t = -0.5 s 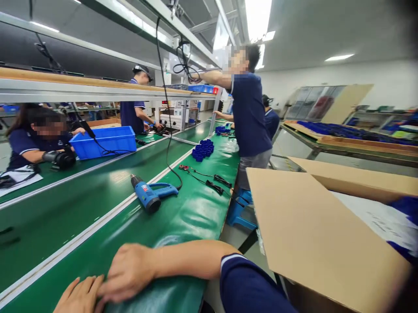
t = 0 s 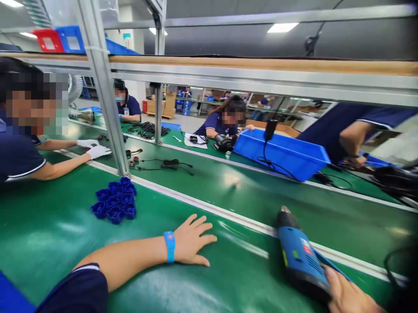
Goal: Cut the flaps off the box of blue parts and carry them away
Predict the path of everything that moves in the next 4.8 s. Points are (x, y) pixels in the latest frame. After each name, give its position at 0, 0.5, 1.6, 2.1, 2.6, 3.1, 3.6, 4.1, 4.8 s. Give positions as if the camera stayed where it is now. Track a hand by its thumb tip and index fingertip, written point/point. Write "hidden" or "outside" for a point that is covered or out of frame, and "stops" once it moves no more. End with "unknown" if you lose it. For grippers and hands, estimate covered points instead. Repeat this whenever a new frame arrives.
pair of motor stators with black cords: (160, 164) (160, 164) (172, 169) (216, 225) (248, 303) outside (265, 310) outside outside
left hand: (212, 265)/(215, 236) (154, 179)/(154, 166) unknown

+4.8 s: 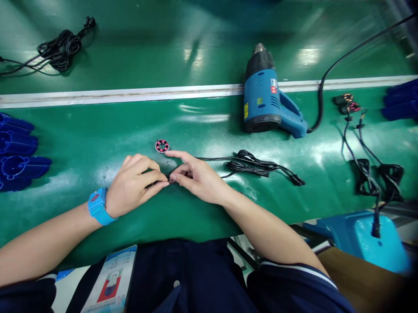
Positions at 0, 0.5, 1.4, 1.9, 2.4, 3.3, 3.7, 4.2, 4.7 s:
pair of motor stators with black cords: (227, 165) (229, 165) (240, 160) (237, 163) (207, 170) stops
pair of motor stators with black cords: (49, 54) (49, 54) (49, 54) (49, 54) (49, 54) (106, 58) (115, 47) (223, 141) (211, 131)
left hand: (166, 184)/(166, 181) (165, 153)/(165, 138) (156, 184)/(155, 173) (155, 175)/(153, 173) (114, 135)/(108, 131) (77, 83)/(73, 66) (65, 80)/(65, 58) (161, 140)/(165, 130) (162, 146)/(166, 138)
right hand: (172, 178)/(164, 155) (174, 164)/(169, 143) (189, 182)/(187, 167) (187, 177)/(192, 171) (167, 120)/(164, 108) (158, 55)/(153, 48) (220, 71)/(194, 41) (287, 157)/(289, 135) (209, 140)/(204, 138)

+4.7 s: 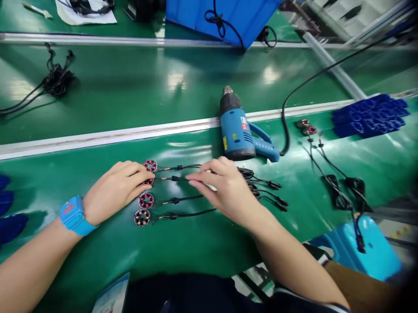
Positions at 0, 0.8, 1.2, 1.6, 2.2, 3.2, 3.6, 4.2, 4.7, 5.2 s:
pair of motor stators with black cords: (42, 89) (42, 89) (42, 89) (42, 89) (42, 89) (102, 97) (113, 98) (173, 187) (213, 271) (220, 287)
left hand: (149, 188)/(153, 177) (150, 190)/(150, 186) (147, 174)/(155, 169) (148, 175)/(155, 171) (148, 176)/(155, 172) (73, 122)/(62, 114) (83, 123)/(76, 111) (104, 180)/(96, 171) (150, 270)/(149, 260) (144, 277)/(158, 267)
right hand: (193, 181)/(189, 178) (164, 169)/(163, 169) (166, 163)/(167, 164) (163, 163)/(163, 167) (162, 162)/(163, 164) (147, 89)/(135, 78) (147, 82)/(144, 82) (281, 181)/(263, 167) (261, 251)/(257, 224) (165, 252)/(166, 248)

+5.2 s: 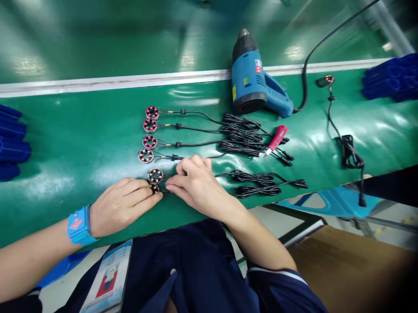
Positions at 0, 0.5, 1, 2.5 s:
pair of motor stators with black cords: (219, 184) (210, 179) (214, 177) (217, 177)
left hand: (149, 201)/(161, 196) (150, 202)/(160, 198) (148, 184)/(162, 180) (150, 191)/(154, 184)
right hand: (167, 186)/(169, 186) (168, 184)/(168, 183) (168, 174)/(169, 175) (258, 103)/(262, 89)

